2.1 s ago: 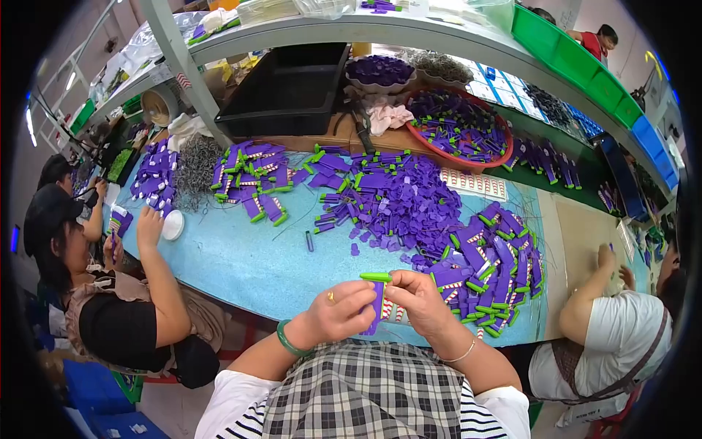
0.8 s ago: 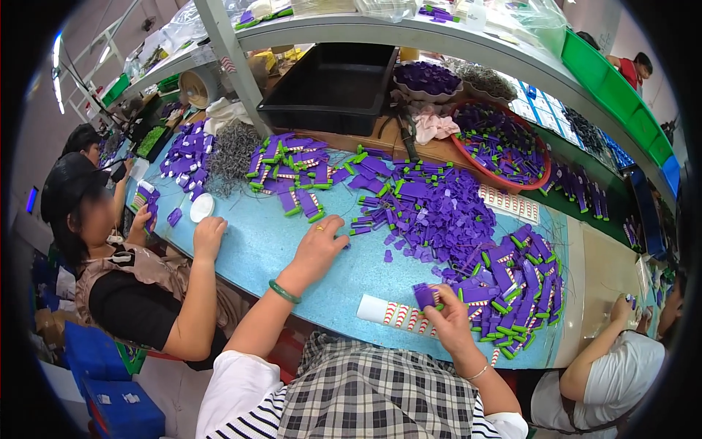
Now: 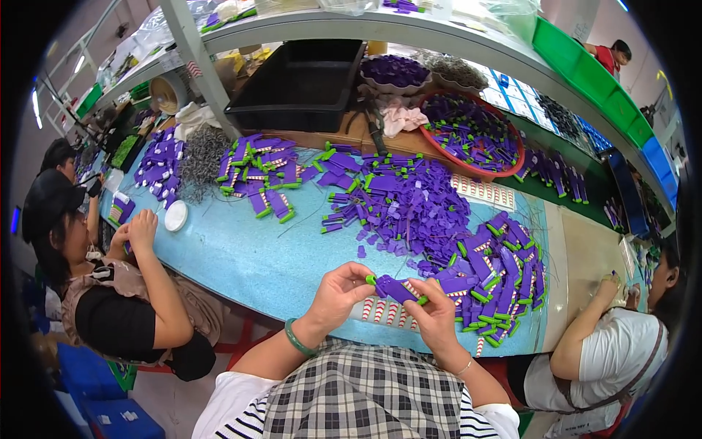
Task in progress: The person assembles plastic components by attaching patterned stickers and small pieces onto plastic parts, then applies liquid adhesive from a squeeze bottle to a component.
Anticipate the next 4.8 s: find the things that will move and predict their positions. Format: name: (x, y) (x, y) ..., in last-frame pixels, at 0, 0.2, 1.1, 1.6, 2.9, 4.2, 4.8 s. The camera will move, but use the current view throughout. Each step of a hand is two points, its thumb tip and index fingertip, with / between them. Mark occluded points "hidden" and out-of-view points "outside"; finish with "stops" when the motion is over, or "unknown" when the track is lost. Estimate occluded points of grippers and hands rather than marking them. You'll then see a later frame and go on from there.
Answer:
purple plastic body with green end: (398, 290) (393, 293) (376, 309) (289, 255) (403, 298) (445, 282) (445, 282)
left hand: (372, 289)/(372, 278) (369, 291)/(370, 281) (385, 320)/(376, 310) (300, 250)/(296, 246) (411, 299)/(411, 301) (342, 188)/(348, 169) (332, 159)/(332, 157)
right hand: (403, 303)/(406, 280) (407, 308)/(406, 291) (405, 310)/(400, 296) (411, 267)/(415, 267) (409, 289)/(415, 288) (424, 319)/(426, 309) (412, 328)/(412, 318)

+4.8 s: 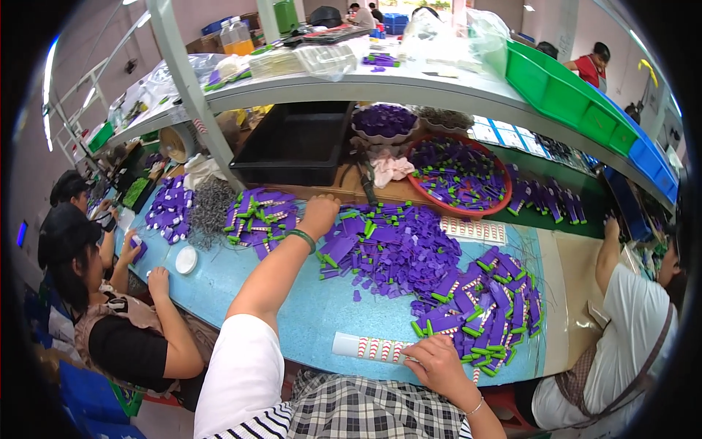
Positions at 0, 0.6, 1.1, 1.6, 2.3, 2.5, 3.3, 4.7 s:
purple plastic body with green end: hidden (290, 263) (345, 318) (346, 327) (353, 326) (361, 319) (368, 323) (372, 341)
red and white patterned sticker: hidden hidden hidden (360, 343) (375, 331) (381, 330) (380, 332) hidden
left hand: (332, 209)/(332, 207) (298, 275)/(301, 259) (348, 326)/(349, 316) (350, 333)/(355, 328) (371, 335)/(371, 337) (366, 327)/(372, 315) (366, 338)/(378, 315) (365, 327)/(383, 348)
right hand: (407, 362)/(407, 354) (407, 344)/(408, 335) (368, 345)/(371, 338) (369, 342)/(369, 338) (382, 335)/(385, 318) (379, 337)/(383, 333) (379, 337)/(384, 334) (370, 350)/(376, 324)

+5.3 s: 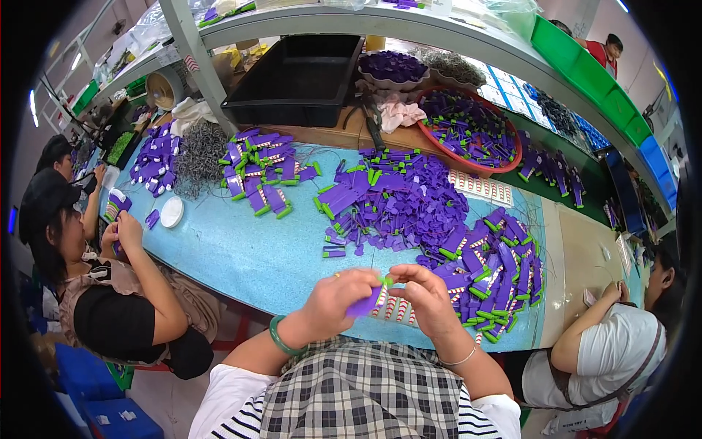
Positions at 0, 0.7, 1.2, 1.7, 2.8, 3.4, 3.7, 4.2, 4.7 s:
purple plastic body with green end: (367, 300) (380, 316) (394, 293) (383, 295) (376, 304) (355, 307) (306, 257) (327, 264) (389, 292)
left hand: (372, 301)/(371, 291) (369, 320)/(372, 319) (384, 301)/(381, 291) (362, 287)/(361, 286) (386, 307)/(385, 300) (360, 314)/(358, 309) (321, 257)/(320, 246) (332, 259)/(339, 254) (392, 299)/(390, 295)
right hand: (406, 285)/(393, 273) (377, 301)/(377, 319) (399, 306)/(400, 297) (390, 307)/(383, 286) (392, 317)/(390, 292) (402, 297)/(409, 295) (423, 260)/(425, 260) (422, 262)/(427, 255) (401, 290)/(404, 290)

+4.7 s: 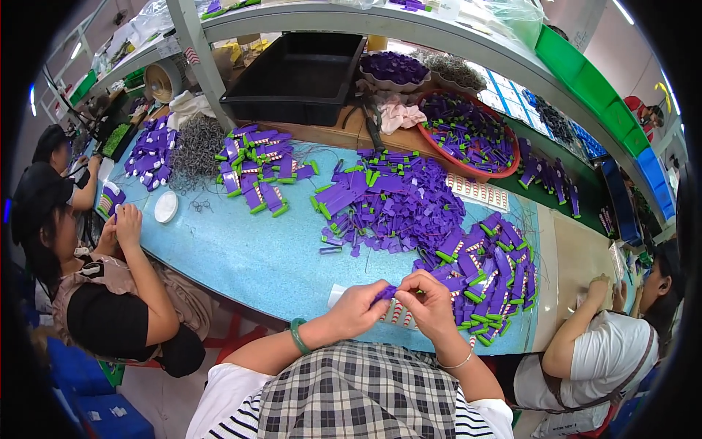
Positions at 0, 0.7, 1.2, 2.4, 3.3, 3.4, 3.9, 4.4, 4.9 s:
purple plastic body with green end: (385, 294) (386, 303) (465, 261) hidden hidden hidden hidden hidden hidden
purple plastic body with green end: hidden hidden hidden (361, 281) (369, 282) (370, 282) (373, 290) (384, 308) (374, 294)
red and white patterned sticker: hidden hidden (371, 307) (379, 288) (382, 291) (383, 291) (387, 296) hidden hidden
left hand: (388, 301)/(386, 297) (397, 308)/(391, 315) (336, 213)/(336, 200) (372, 290)/(377, 284) (368, 300)/(380, 272) (370, 302)/(381, 274) (383, 307)/(390, 294) (387, 296)/(377, 326) (370, 305)/(367, 304)
right hand: (398, 292)/(401, 292) (393, 295)/(401, 297) (457, 272)/(462, 260) (381, 294)/(384, 288) (379, 297)/(387, 295) (380, 297)/(387, 295) (386, 297)/(396, 302) (371, 315)/(370, 296) (394, 284)/(382, 279)

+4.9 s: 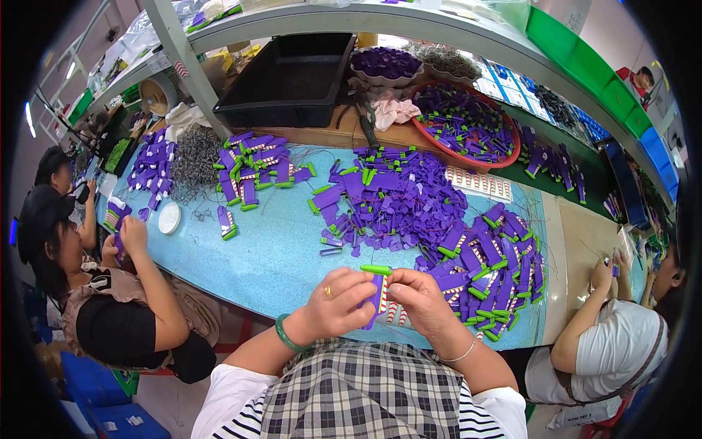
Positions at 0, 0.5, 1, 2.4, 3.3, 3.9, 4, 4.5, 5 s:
purple plastic body with green end: (374, 294) (385, 316) (399, 293) (370, 312) (366, 279) (386, 302) (388, 299) (436, 278) hidden
purple plastic body with green end: hidden hidden hidden hidden (324, 198) (324, 198) (324, 198) (329, 193) (352, 279)
left hand: (371, 306)/(366, 305) (371, 320)/(375, 324) (378, 298)/(378, 292) (373, 321)/(374, 311) (368, 284)/(374, 279) (394, 307)/(392, 306) (399, 304)/(397, 306) (326, 207)/(319, 190) (357, 285)/(362, 278)
right hand: (394, 284)/(382, 279) (377, 296)/(377, 312) (403, 301)/(403, 290) (384, 318)/(385, 309) (405, 283)/(404, 281) (391, 295)/(399, 294) (395, 291)/(402, 292) (442, 284)/(446, 270) (386, 310)/(386, 306)

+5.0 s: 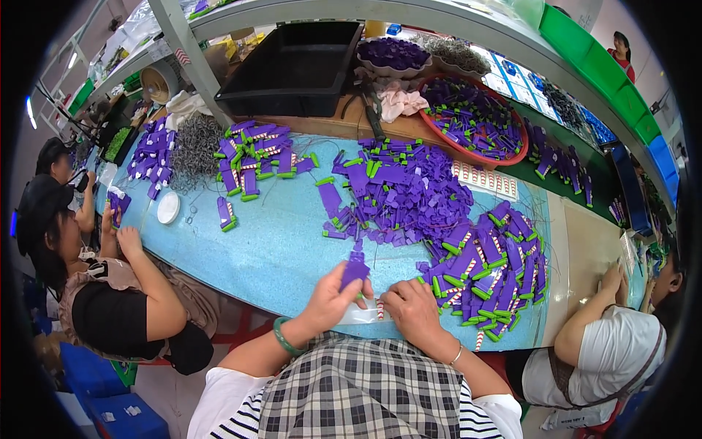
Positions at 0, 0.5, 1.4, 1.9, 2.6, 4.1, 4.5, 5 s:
purple plastic body with green end: (354, 275) (366, 289) (370, 278) (374, 285) (381, 319) (420, 273) (402, 288) (399, 278)
red and white patterned sticker: (381, 309) (387, 295) (385, 287) (387, 292) hidden hidden hidden hidden
left hand: (359, 280)/(364, 274) (381, 301)/(379, 300) (372, 296)/(385, 270) (385, 300)/(392, 283) (386, 299)/(383, 323) (364, 236)/(364, 233) (360, 223)/(359, 220) (370, 268)/(377, 260)
right hand: (388, 306)/(388, 302) (395, 296)/(400, 283) (383, 294)/(391, 293) (388, 294)/(399, 297) (400, 292)/(379, 287) (417, 284)/(416, 275) (405, 298)/(399, 278) (405, 290)/(407, 265)

